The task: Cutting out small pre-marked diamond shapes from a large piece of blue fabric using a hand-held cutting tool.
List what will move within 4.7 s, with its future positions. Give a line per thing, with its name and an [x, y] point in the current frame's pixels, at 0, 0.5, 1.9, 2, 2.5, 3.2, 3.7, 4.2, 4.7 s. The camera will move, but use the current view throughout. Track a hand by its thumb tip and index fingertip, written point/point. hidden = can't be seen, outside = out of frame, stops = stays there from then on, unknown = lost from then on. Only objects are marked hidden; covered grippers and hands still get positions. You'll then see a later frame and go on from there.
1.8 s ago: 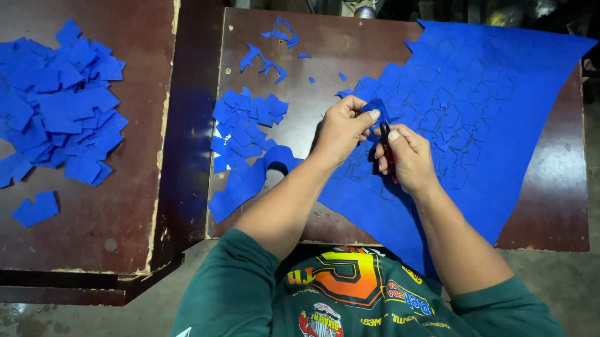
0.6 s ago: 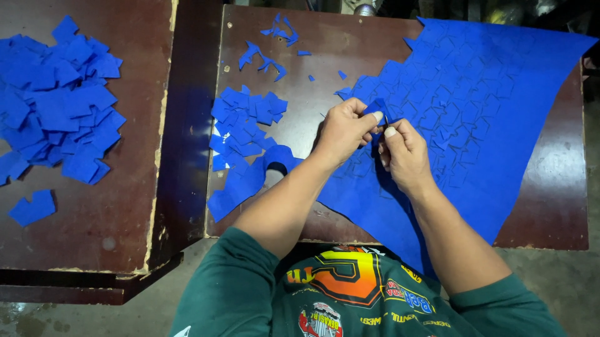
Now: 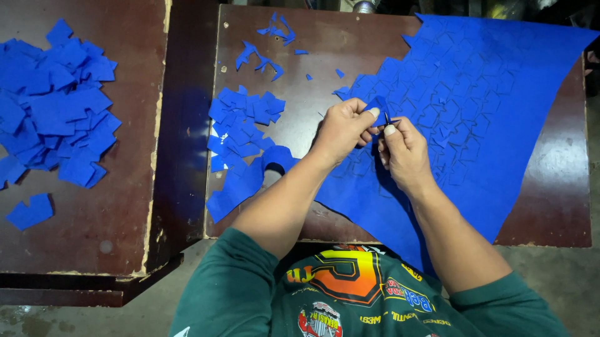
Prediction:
small blue fabric piece: [377, 109] [377, 112] [370, 99] [365, 95] [371, 102] [377, 104] [381, 107] stops
left hand: [374, 114]/[374, 121] [376, 118]/[374, 125] [361, 103]/[363, 101] [357, 101]/[358, 100] [362, 102]/[362, 101] [366, 107]/[366, 111] [371, 111]/[371, 113] stops
right hand: [390, 127]/[380, 131] [391, 128]/[380, 128] [407, 124]/[397, 120] [389, 132]/[379, 129] [401, 130]/[387, 126] [384, 131]/[370, 133] stops

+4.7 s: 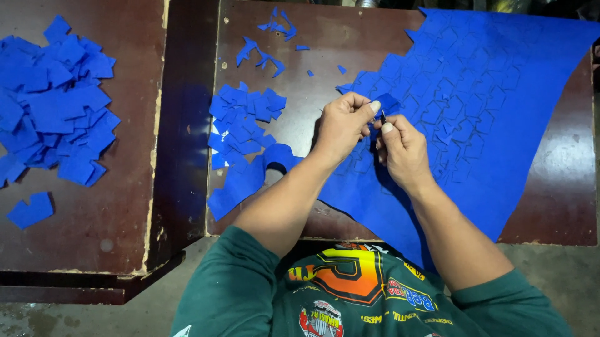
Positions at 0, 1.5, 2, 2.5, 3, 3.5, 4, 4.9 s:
left hand: [377, 106]/[376, 109] [377, 109]/[378, 110] [370, 104]/[369, 96] [374, 110]/[373, 101] [374, 108]/[376, 106] [374, 106]/[376, 106] stops

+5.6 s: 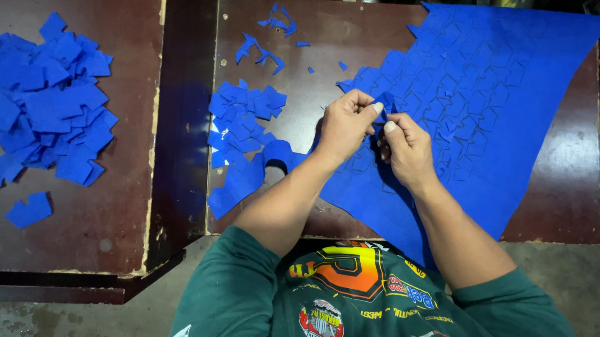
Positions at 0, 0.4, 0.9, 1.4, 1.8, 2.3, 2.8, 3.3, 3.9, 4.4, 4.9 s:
left hand: [377, 106]/[378, 108] [376, 106]/[379, 108] [376, 106]/[379, 108] [373, 101]/[369, 101] [371, 100]/[371, 101] [370, 106]/[371, 100] [365, 103]/[364, 100] [373, 105]/[375, 104] [374, 108]/[377, 109] [375, 110]/[378, 111] [377, 112]/[380, 113]

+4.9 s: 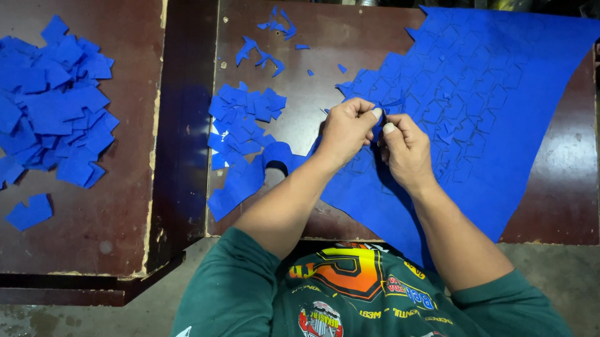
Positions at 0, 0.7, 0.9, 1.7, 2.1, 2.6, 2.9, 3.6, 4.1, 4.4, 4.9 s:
small blue fabric piece: [379, 118] [378, 117] [378, 117] [381, 117] [381, 118] [382, 116] [380, 111] [379, 105] [384, 107] [384, 108] [383, 111]
left hand: [376, 114]/[379, 115] [376, 114]/[378, 114] [375, 114]/[378, 114] [379, 117]/[381, 116] [379, 118]/[382, 117] [379, 113]/[381, 114] [376, 112]/[378, 110] [369, 105]/[368, 102] [374, 109]/[378, 106] stops
right hand: [389, 125]/[379, 126] [389, 126]/[380, 127] [388, 126]/[380, 127] [390, 125]/[381, 130] [391, 124]/[382, 129] [395, 121]/[382, 123] [402, 122]/[388, 118] [393, 128]/[382, 119] [391, 129]/[378, 125] [395, 123]/[382, 125] [390, 124]/[380, 127]

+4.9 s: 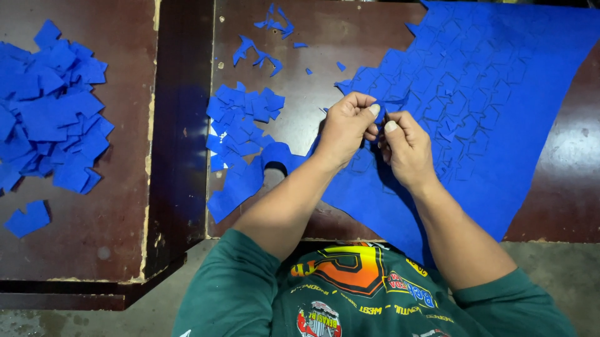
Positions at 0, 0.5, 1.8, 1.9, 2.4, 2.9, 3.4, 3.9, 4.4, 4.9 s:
red-handled thread snips: [388, 138] [386, 139] [386, 139] [388, 137] [411, 133] [412, 136] [402, 139] [404, 134] [419, 128] [400, 142]
small blue fabric piece: [382, 110] [381, 113] [382, 112] [381, 111] [389, 117] [382, 104] [380, 106] [387, 112] [390, 120] [375, 108]
left hand: [376, 107]/[377, 104] [377, 108]/[378, 106] [376, 107]/[377, 106] [375, 107]/[376, 104] [381, 114]/[383, 108] [374, 106]/[374, 99] [374, 108]/[372, 101] [373, 107]/[377, 101] [380, 115]/[388, 100] [365, 103]/[369, 92]
right hand: [390, 122]/[379, 125] [388, 123]/[378, 127] [387, 122]/[379, 126] [392, 121]/[381, 124] [402, 120]/[404, 108] [422, 113]/[404, 106] [404, 125]/[396, 109] [409, 121]/[402, 109] [401, 120]/[408, 105] [406, 126]/[388, 121]

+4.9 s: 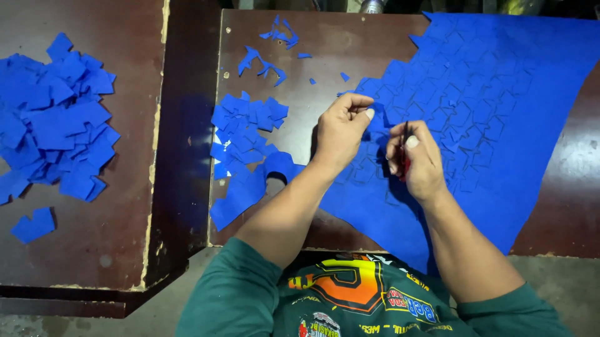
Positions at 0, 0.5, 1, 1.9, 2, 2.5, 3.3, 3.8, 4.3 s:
small blue fabric piece: [378, 119] [384, 127] [384, 132] [384, 133] [384, 132] [384, 132] [386, 133] [387, 139] [385, 127]
left hand: [368, 114]/[371, 103] [378, 118]/[381, 111] [380, 121]/[382, 114] [380, 121]/[384, 114] [379, 122]/[383, 115] [380, 122]/[384, 115] [382, 123]/[383, 120] [386, 126]/[386, 125] [378, 126]/[383, 109]
right hand: [409, 137]/[391, 132] [395, 135]/[379, 139] [396, 133]/[383, 142] [394, 133]/[384, 145] [394, 134]/[383, 143] [394, 133]/[382, 141] [397, 133]/[384, 141] [397, 132]/[385, 140] [421, 123]/[401, 121]

